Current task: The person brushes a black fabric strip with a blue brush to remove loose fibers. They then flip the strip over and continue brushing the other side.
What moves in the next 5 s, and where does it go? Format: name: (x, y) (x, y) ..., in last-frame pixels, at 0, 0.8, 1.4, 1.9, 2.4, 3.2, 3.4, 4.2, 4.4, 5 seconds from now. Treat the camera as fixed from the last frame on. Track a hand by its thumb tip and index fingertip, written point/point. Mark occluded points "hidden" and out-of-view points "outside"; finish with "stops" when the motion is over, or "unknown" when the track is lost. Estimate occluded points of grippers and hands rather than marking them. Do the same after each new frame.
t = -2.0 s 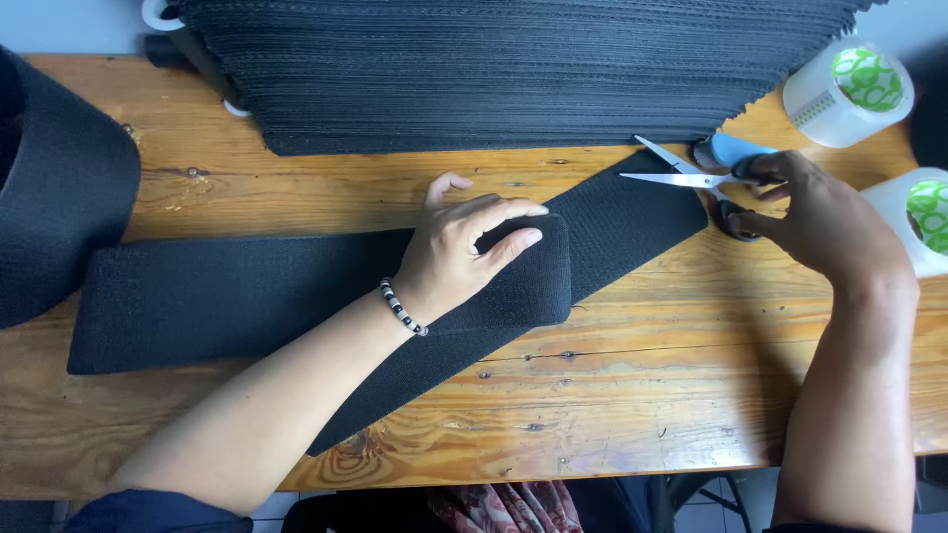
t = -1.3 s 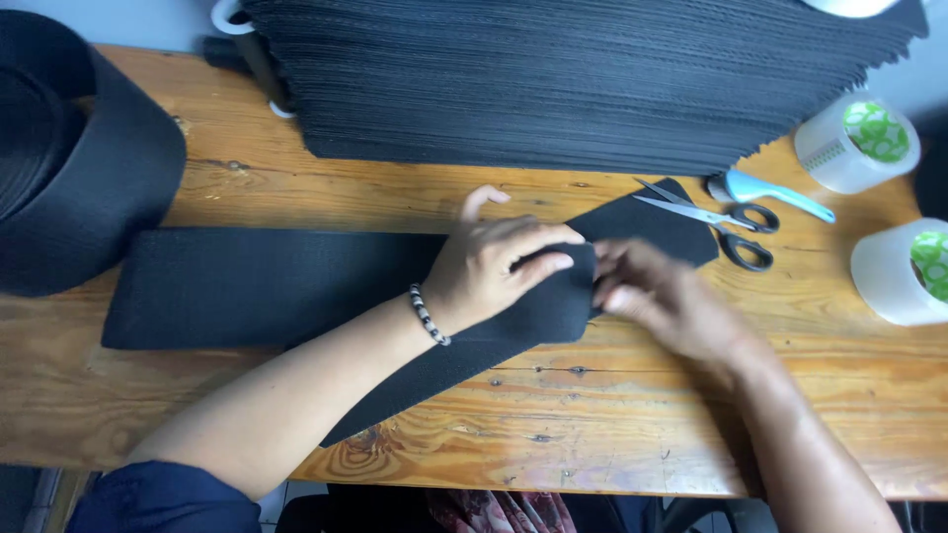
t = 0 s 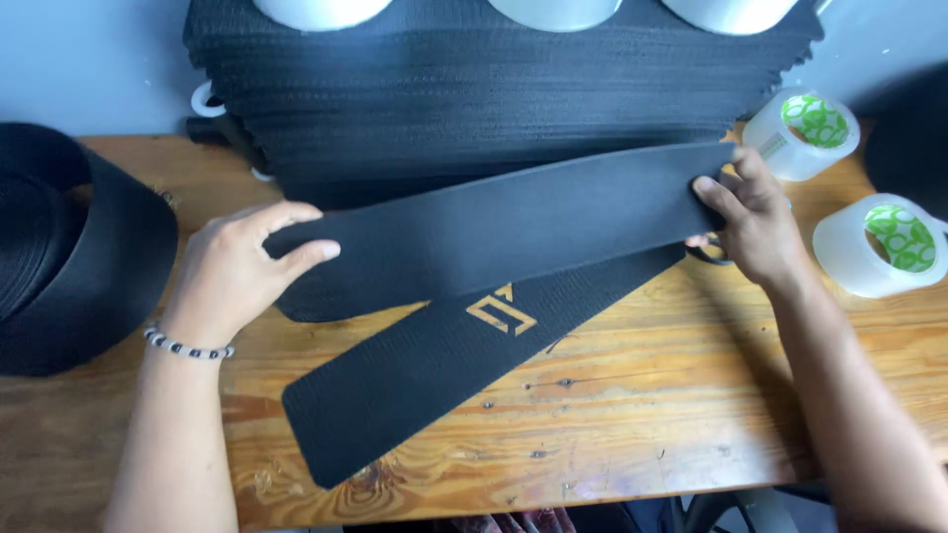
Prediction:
plain black fabric strip: (511, 230) (524, 203) (639, 181) (611, 181) (560, 280) (523, 331) (505, 299) (449, 305) (443, 297) (426, 303)
black strip with cut-out logo: (496, 315) (496, 315) (496, 315) (496, 315) (496, 315) (495, 380) (502, 367) (472, 338) (278, 397) (295, 393)
left hand: (331, 249)/(316, 218) (306, 212)/(295, 200) (444, 354)/(435, 281) (430, 360)/(448, 298) (525, 316)/(462, 205) (413, 370)/(464, 316) (337, 381)/(409, 322) (388, 376)/(408, 333) (495, 364)/(488, 283) (551, 327)/(554, 260)
right hand: (700, 181)/(714, 168) (737, 190)/(749, 173) (799, 164)/(820, 126) (742, 186)/(758, 168) (658, 250)/(640, 219) (648, 249)/(652, 238) (648, 246)/(653, 232) (632, 246)/(635, 239) (624, 250)/(633, 241) (623, 271)/(635, 221)

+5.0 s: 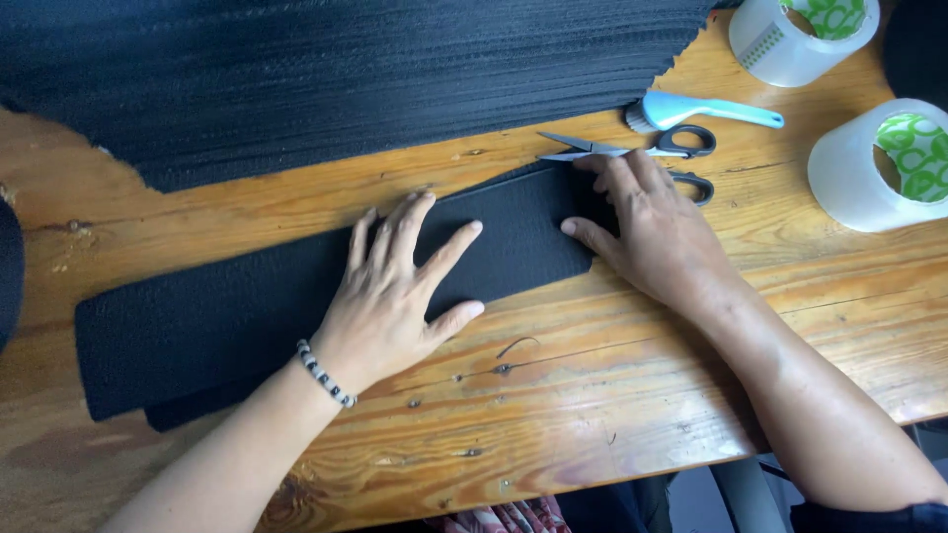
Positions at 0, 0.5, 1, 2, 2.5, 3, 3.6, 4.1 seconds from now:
plain black fabric strip: (329, 290) (334, 301) stops
black-handled scissors: (644, 154) (644, 154) (644, 154) (612, 186) (777, 225) stops
light blue brush: (702, 108) (702, 108) (702, 108) (702, 108) (702, 108) (627, 161) (577, 224) (557, 255)
left hand: (479, 306)/(476, 224) (479, 311)/(474, 228) (481, 318)/(473, 233) (487, 324)/(497, 248) stops
right hand: (568, 227)/(580, 162) (586, 222)/(581, 174) (548, 283)/(544, 192) (614, 206)/(603, 168) (755, 125)/(751, 78) (655, 176)/(657, 158) (588, 206)/(597, 210) (570, 241)/(565, 240)

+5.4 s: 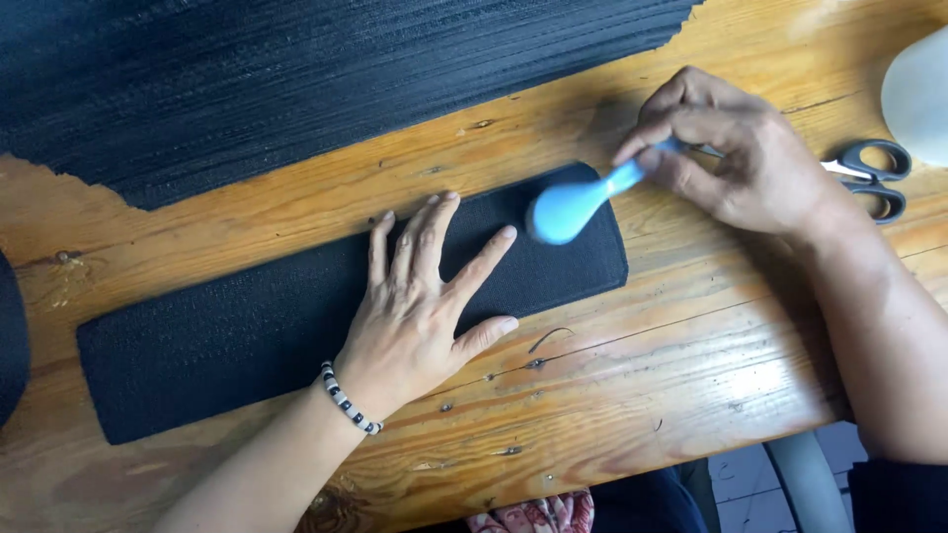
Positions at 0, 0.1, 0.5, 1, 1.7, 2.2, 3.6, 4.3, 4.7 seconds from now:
light blue brush: (610, 184) (608, 202) (609, 185) (651, 151) (668, 133) (688, 138) (652, 143) (668, 207) (669, 132)
left hand: (515, 322)/(511, 230) (517, 322)/(513, 229) (518, 317)/(508, 222) (523, 317)/(515, 222) (521, 303)/(510, 204) (520, 302)/(513, 212) (514, 310)/(496, 209) stops
right hand: (639, 162)/(616, 156) (645, 163)/(635, 142) (664, 118)/(613, 160) (719, 67)/(661, 125) (738, 56)/(678, 111) (767, 53)/(703, 108) (706, 79)/(653, 119) (678, 131)/(664, 167) (728, 46)/(677, 104)

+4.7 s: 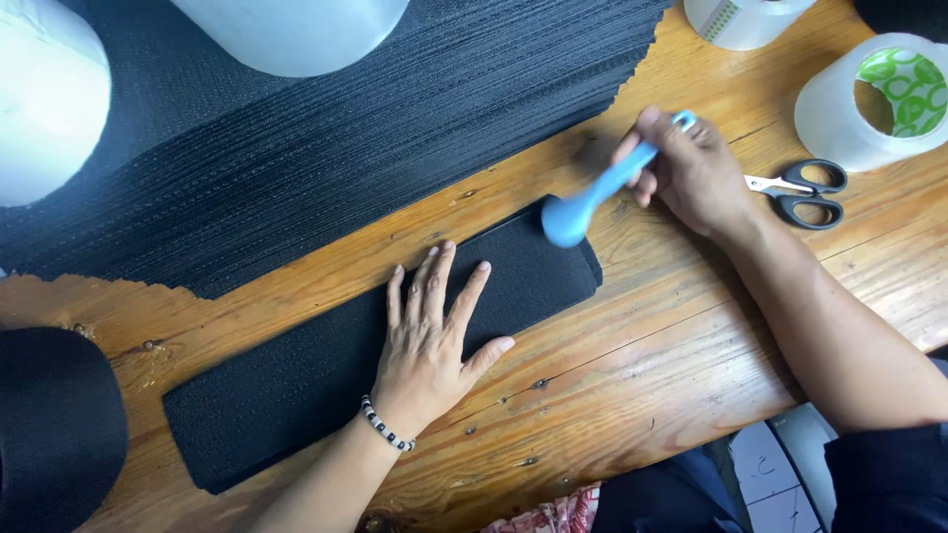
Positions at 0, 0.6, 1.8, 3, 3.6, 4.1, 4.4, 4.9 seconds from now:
light blue brush: (613, 179) (615, 213) (595, 183) (591, 186) (600, 189) (640, 150) (663, 129) (683, 110)
left hand: (511, 342)/(486, 262) (511, 341)/(486, 263) (503, 339)/(486, 265) (497, 340)/(478, 269) (506, 343)/(483, 272) (455, 310)/(463, 269) (432, 296)/(431, 264) (430, 294)/(428, 257)
right hand: (645, 113)/(616, 157) (619, 147)/(608, 193) (628, 123)/(601, 162) (621, 127)/(593, 165) (631, 124)/(605, 169) (703, 82)/(661, 125) (736, 64)/(690, 106) (769, 45)/(715, 92)

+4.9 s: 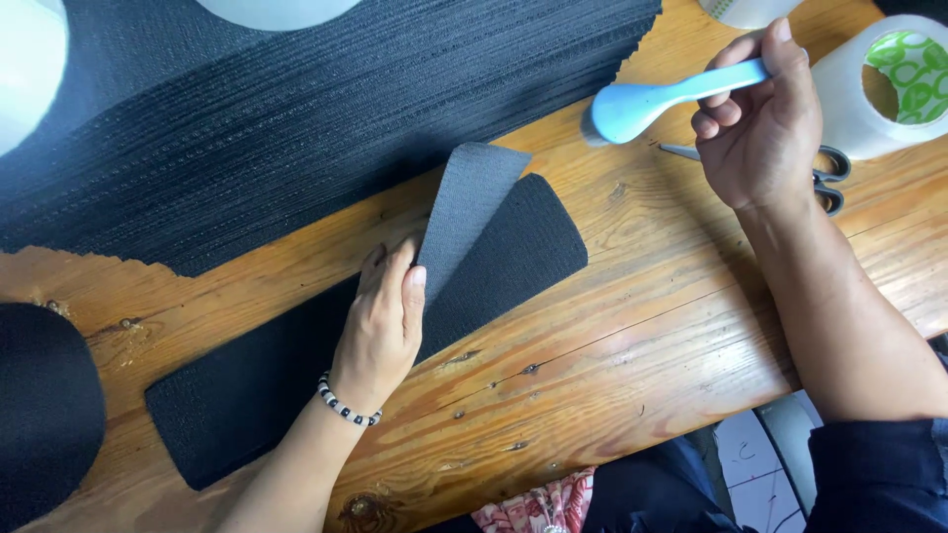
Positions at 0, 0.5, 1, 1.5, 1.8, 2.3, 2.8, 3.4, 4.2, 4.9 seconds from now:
black strip with cut-out logo: (511, 266) (511, 266) (486, 261) (461, 256) (455, 250) (456, 251) hidden hidden hidden hidden
light blue brush: (689, 90) (685, 95) (679, 98) (686, 90) (691, 86) (691, 86) (651, 123) (607, 198) (625, 189) (598, 174)
left hand: (421, 278)/(420, 239) (462, 296)/(450, 249) (493, 327)/(473, 266) (429, 290)/(440, 279) (419, 284)/(437, 256) (424, 289)/(437, 254) (493, 323)/(474, 264) stops
right hand: (783, 23)/(723, 73) (775, 27)/(718, 75) (765, 32)/(708, 77) (776, 24)/(717, 73) (785, 23)/(725, 69) (783, 23)/(725, 71) (723, 54)/(673, 96) (630, 137)/(606, 176) (637, 121)/(623, 166) (644, 116)/(610, 149)

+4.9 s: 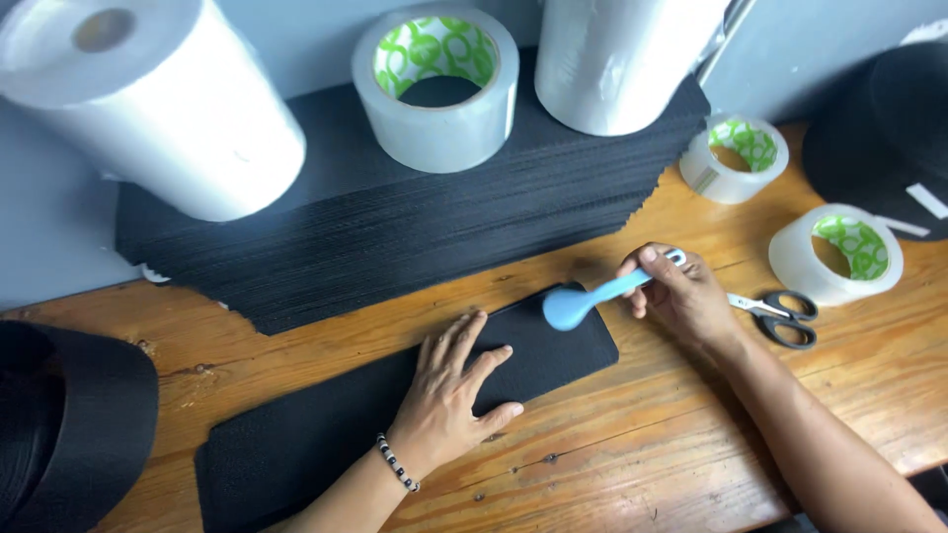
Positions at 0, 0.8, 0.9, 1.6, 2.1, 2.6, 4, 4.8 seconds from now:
plain black fabric strip: (406, 395) (421, 388) (421, 387) (433, 378) (438, 378) (436, 380) (491, 372) (495, 365)
light blue brush: (610, 290) (594, 294) (595, 329) (587, 285) (592, 268) (595, 272) (593, 291) (588, 289)
left hand: (518, 408)/(508, 352) (516, 409)/(521, 351) (515, 410)/(523, 352) (524, 407)/(507, 336) (507, 407)/(505, 333) (486, 422)/(472, 346) (463, 423)/(468, 357) (457, 421)/(452, 337)
right hand: (645, 252)/(620, 273) (617, 247)/(599, 279) (597, 277)/(593, 312) (617, 245)/(595, 269) (626, 233)/(604, 253) (629, 238)/(607, 258) (625, 245)/(605, 274) (622, 246)/(597, 264)

